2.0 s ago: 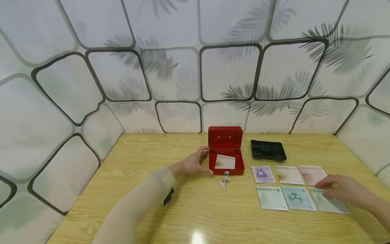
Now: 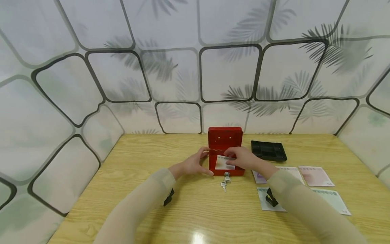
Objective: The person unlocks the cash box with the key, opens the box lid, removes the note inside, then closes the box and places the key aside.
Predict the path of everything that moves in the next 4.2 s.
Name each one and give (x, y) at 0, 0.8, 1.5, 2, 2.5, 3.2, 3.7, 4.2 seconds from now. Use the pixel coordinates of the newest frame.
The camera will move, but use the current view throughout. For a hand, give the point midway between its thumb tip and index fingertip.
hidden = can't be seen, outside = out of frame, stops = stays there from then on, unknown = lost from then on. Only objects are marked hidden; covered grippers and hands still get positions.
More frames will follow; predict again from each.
beige play banknote: (225, 163) (225, 164) (224, 165) (223, 164) (223, 164) (227, 163) (234, 154) (261, 175)
right hand: (225, 160) (223, 161) (223, 162) (223, 164) (223, 164) (224, 157) (233, 145) (259, 163)

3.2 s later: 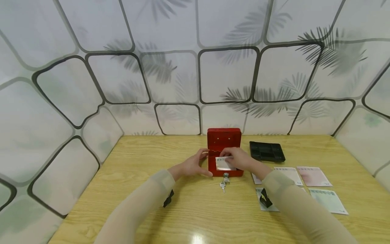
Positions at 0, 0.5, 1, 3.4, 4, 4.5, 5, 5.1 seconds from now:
beige play banknote: (225, 163) (232, 154) (259, 175) (358, 201) stops
right hand: (223, 158) (231, 146) (257, 164) unknown

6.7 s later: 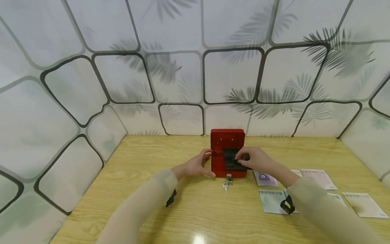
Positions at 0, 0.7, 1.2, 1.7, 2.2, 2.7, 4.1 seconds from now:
black plastic coin tray: (237, 159) (227, 161) stops
left hand: (214, 161) (214, 161) (214, 161) (214, 162) (207, 151) (212, 129) (214, 154)
right hand: (237, 161) (226, 164) (226, 163) (235, 154) (246, 139) (245, 129) (242, 156)

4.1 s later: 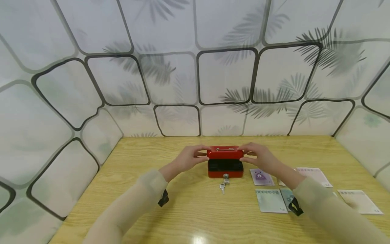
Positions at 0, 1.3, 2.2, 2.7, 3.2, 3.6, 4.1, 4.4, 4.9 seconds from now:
left hand: (211, 155) (212, 166) (215, 156) stops
right hand: (239, 156) (237, 166) (237, 166) (237, 165) (239, 165) (239, 164) (239, 164) (237, 169) (226, 181)

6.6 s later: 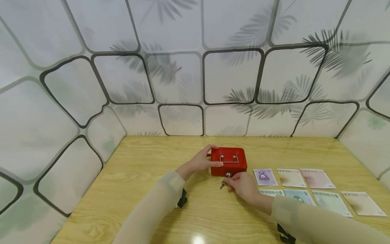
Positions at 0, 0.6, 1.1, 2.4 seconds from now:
small silver keys on a ring: (224, 183) (227, 180) (227, 178) (226, 196)
right hand: (226, 183) (228, 182) (229, 181) (226, 194)

